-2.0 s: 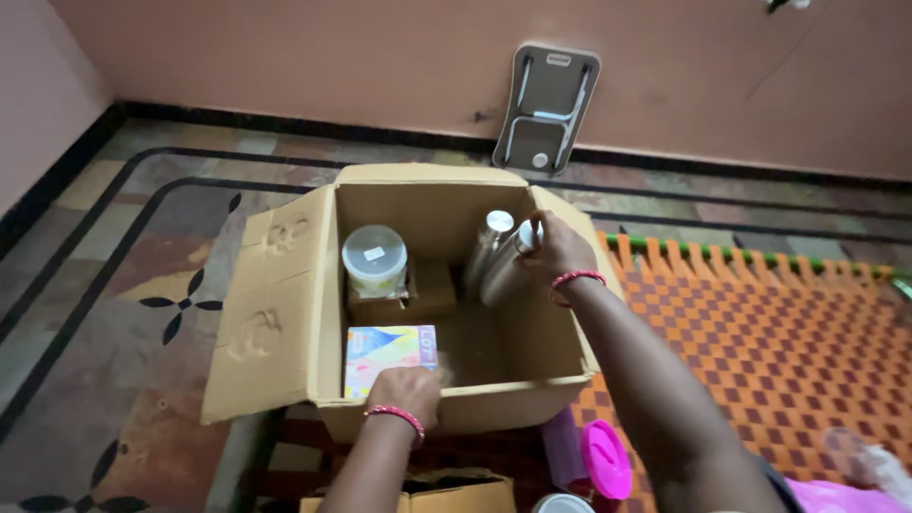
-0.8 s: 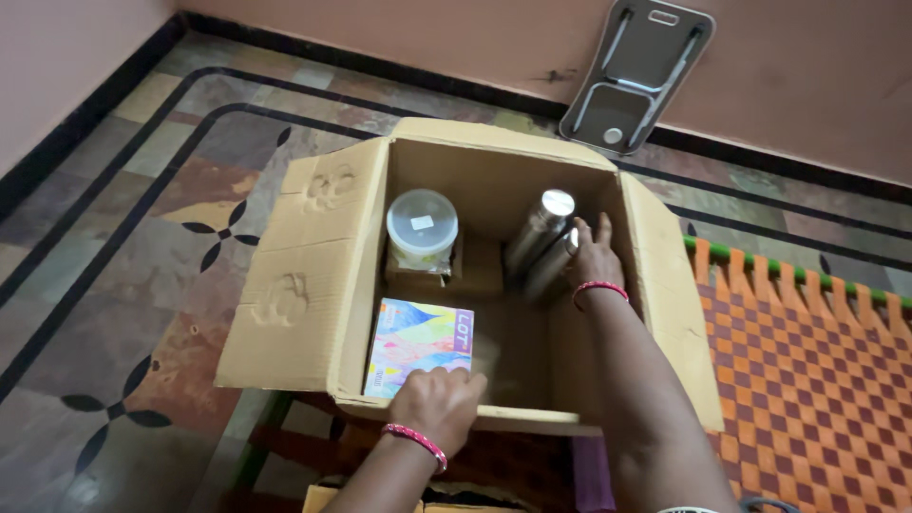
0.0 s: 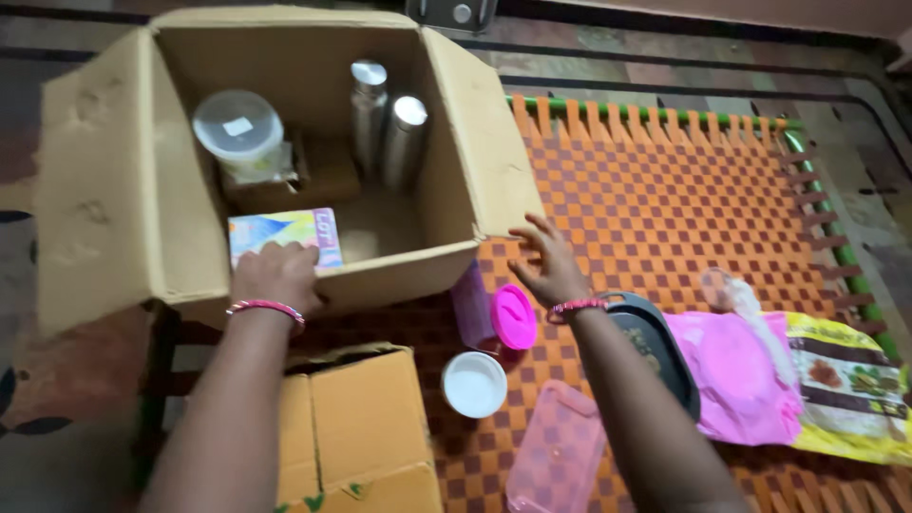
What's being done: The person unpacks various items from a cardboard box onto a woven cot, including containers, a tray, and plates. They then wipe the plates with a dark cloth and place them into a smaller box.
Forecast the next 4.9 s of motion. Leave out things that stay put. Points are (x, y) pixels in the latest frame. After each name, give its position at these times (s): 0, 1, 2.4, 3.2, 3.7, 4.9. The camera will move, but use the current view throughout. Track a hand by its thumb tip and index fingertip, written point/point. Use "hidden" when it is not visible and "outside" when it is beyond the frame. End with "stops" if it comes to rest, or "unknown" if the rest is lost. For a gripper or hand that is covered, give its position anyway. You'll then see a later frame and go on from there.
blue and purple carton: (473, 305) (472, 301) (564, 339) (554, 396) (556, 396) (487, 122)
large open cardboard box: (306, 168) (347, 206) (322, 217) (322, 217) (322, 217) (318, 196)
left hand: (318, 301)/(310, 262) (387, 284)/(386, 276) (535, 397)/(534, 304) (575, 401)/(529, 298) (576, 411)/(526, 300) (278, 239)/(253, 226)
right hand: (512, 263)/(513, 234) (497, 360)/(488, 345) (607, 301)/(598, 283) (622, 341)/(575, 303) (607, 283)/(575, 278) (547, 135)/(575, 21)

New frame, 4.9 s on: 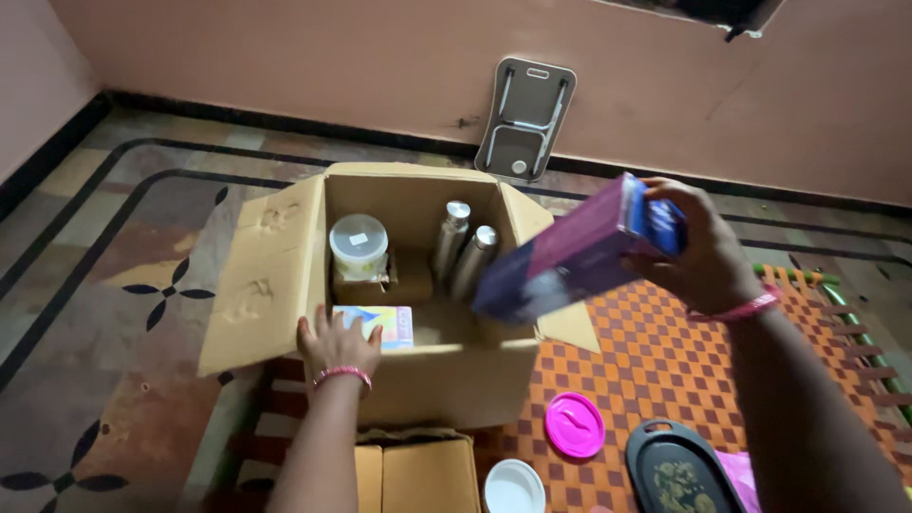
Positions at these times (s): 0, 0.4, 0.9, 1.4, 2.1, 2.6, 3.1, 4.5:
blue and purple carton: (577, 256) (474, 282) (476, 293) (481, 289) (490, 281) stops
white plastic tubs: (514, 487) (514, 487) (514, 487) (514, 487) (514, 487) (502, 507) outside (452, 268)
large open cardboard box: (420, 296) (415, 283) (411, 283) (413, 287) (419, 318) (419, 318) (419, 318) (413, 280)
left hand: (382, 327)/(362, 315) (365, 337)/(356, 334) (364, 344)/(355, 338) (363, 342)/(354, 342) (525, 450)/(507, 417) outside outside/(569, 492) (317, 346)/(315, 335)
right hand: (619, 269)/(643, 199) (489, 280)/(483, 241) (491, 282)/(483, 260) (495, 315)/(497, 288) outside outside outside/(658, 507) (476, 275)/(477, 266)

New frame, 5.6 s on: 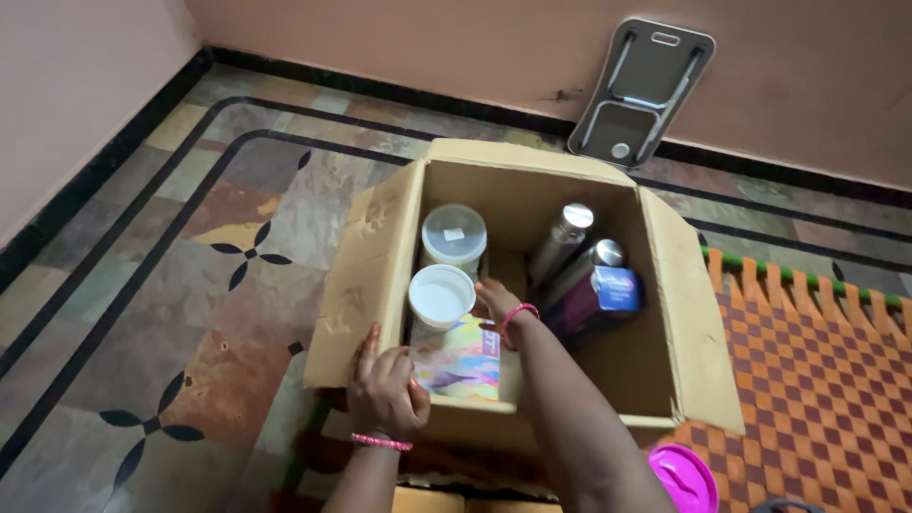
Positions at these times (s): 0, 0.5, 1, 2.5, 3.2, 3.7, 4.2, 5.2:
black oval tray: (781, 506) (781, 506) (781, 506) outside outside outside outside (546, 315)
large open cardboard box: (530, 306) (523, 312) (526, 327) (526, 327) (526, 327) (526, 327) (526, 327) (538, 308)
left hand: (414, 380)/(408, 362) (417, 373)/(413, 361) (594, 482)/(576, 443) outside outside outside (564, 508)/(575, 450) (391, 388)/(376, 338)
right hand: (476, 288)/(478, 286) (626, 373)/(628, 354) outside outside outside outside outside (593, 346)/(585, 313)

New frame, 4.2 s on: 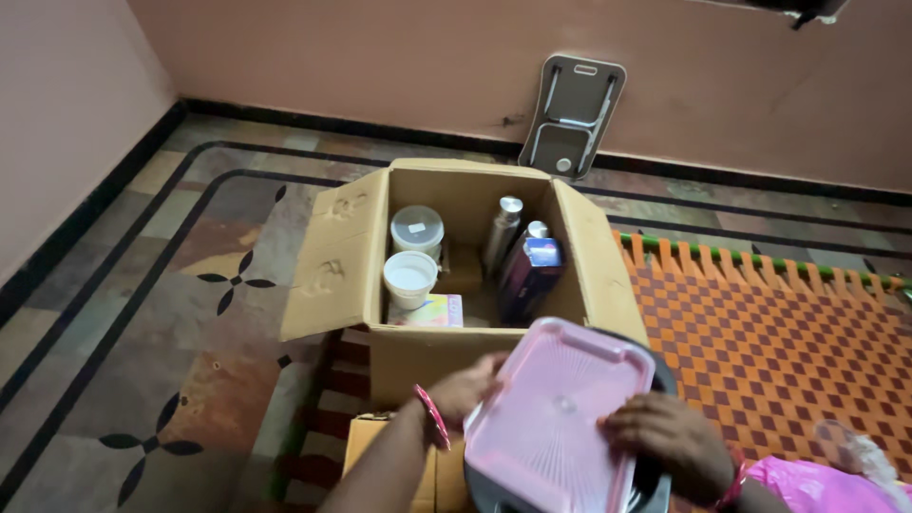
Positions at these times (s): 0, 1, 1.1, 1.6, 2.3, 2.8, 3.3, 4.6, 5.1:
black oval tray: (648, 427) (490, 268) (481, 280) (438, 350) (456, 351) (436, 345) (451, 332) (469, 330) (469, 330)
round magenta lid: (604, 405) (604, 405) (604, 405) (604, 405) (604, 405) (604, 405) (604, 405) (604, 405) (624, 430)
left hand: (502, 388)/(511, 356) (370, 336)/(356, 298) (370, 337)/(355, 299) (367, 334)/(353, 296) (366, 332)/(351, 295) (368, 327)/(353, 292) (369, 320)/(353, 288) (636, 459)/(643, 434) (626, 512)/(618, 487)
right hand: (630, 445)/(617, 435) (514, 274)/(509, 256) (499, 283)/(497, 266) (449, 357)/(458, 345) (463, 350)/(464, 356) (441, 345)/(444, 350) (482, 328)/(487, 333) (617, 512)/(617, 489) (625, 492)/(614, 475)

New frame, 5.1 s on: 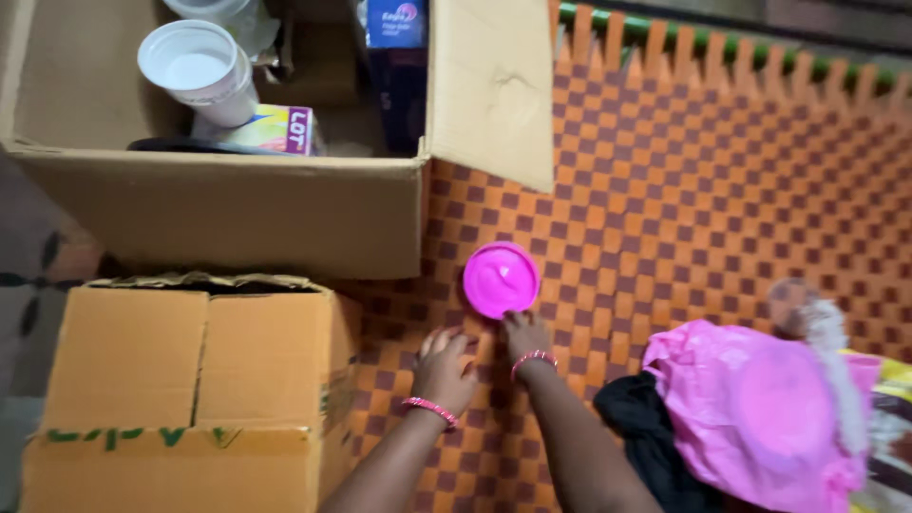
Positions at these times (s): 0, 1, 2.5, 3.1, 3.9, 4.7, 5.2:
round magenta lid: (500, 279) (42, 114) (208, 137) stops
white fluffy brush: (838, 373) (838, 373) (838, 373) (838, 373) (838, 373) (830, 309) (711, 317)
small clear round lid: (795, 305) (795, 305) (795, 305) (795, 305) (775, 268) (613, 291) (613, 291)
left hand: (472, 367)/(471, 341) (4, 191)/outside (318, 244)/(315, 200) (528, 333)/(530, 301) (570, 394)/(554, 312) (568, 393)/(554, 310) (579, 340)/(599, 293)
right hand: (510, 336)/(504, 319) (324, 188)/(312, 119) (359, 206)/(337, 145) (568, 383)/(585, 345) (701, 296)/(723, 280) (788, 377)/(812, 354) (708, 405)/(712, 369)

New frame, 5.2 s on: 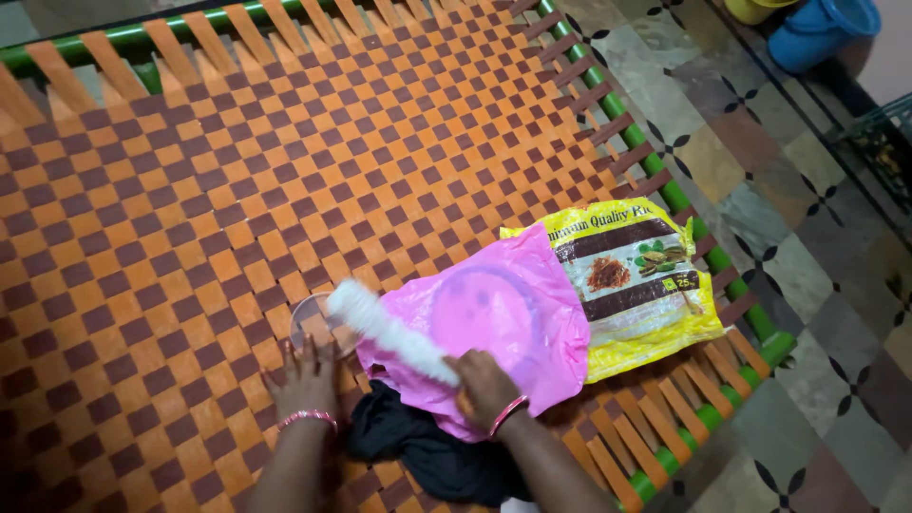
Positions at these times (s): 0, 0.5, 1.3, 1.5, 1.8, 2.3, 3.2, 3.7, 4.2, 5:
white fluffy brush: (393, 333) (250, 407) outside outside outside outside hidden hidden hidden hidden
small clear round lid: (323, 325) (323, 325) (323, 325) (323, 325) (323, 325) (323, 325) (323, 325) (368, 324) (302, 359) (312, 353)
black cloth: (428, 450) (428, 450) (428, 450) (428, 450) (428, 450) (428, 450) (428, 450) (428, 450) (428, 450) (425, 421)
left hand: (335, 404)/(326, 344) (312, 407)/(313, 389) outside outside outside outside outside (247, 462)/(223, 456) (326, 437)/(315, 424) (342, 367)/(294, 329)
right hand: (469, 389)/(454, 354) (354, 458)/(338, 411) outside outside outside outside (197, 475)/(172, 460) (392, 369)/(380, 344) (387, 377)/(390, 363) (435, 413)/(426, 389)

